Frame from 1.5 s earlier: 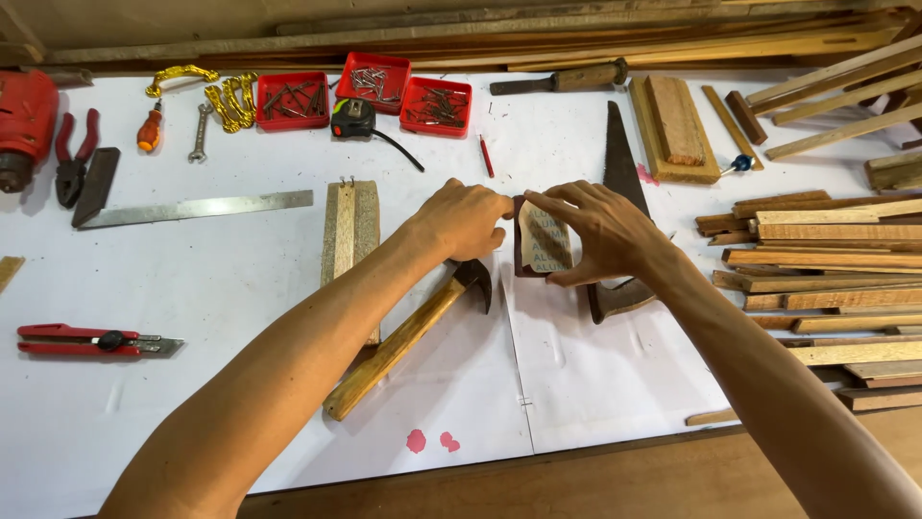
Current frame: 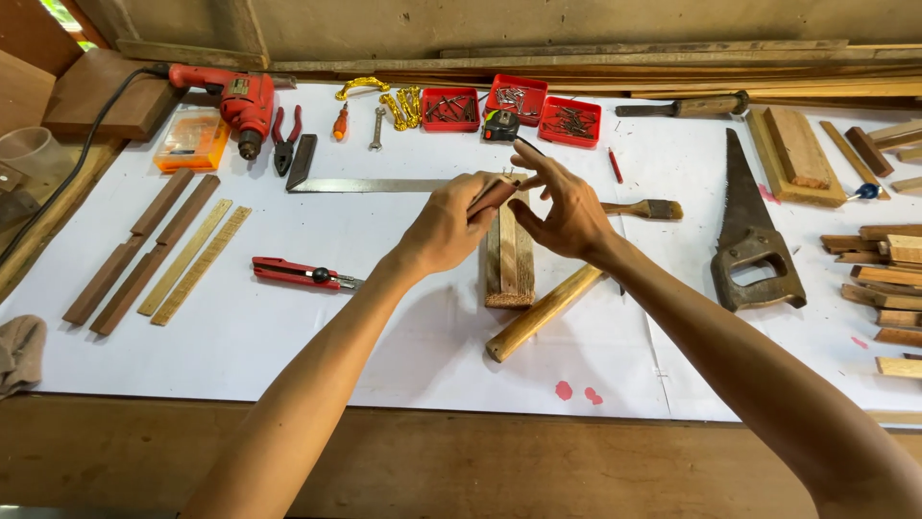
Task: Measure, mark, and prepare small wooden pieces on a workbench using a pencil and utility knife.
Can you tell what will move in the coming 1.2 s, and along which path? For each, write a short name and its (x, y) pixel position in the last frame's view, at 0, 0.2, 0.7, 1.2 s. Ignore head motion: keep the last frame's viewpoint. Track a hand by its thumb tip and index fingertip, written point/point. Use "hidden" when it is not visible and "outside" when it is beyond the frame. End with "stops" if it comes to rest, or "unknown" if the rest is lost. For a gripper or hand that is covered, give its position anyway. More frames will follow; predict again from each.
folded piece of sandpaper: (493, 198) (510, 216) (513, 235) (509, 203)
left hand: (493, 208)/(496, 190) (491, 230)/(510, 216) (492, 243)/(506, 226) (487, 206)/(505, 195)
right hand: (514, 206)/(520, 141) (528, 235)/(512, 191) (512, 281)/(509, 211) (509, 288)/(523, 188)

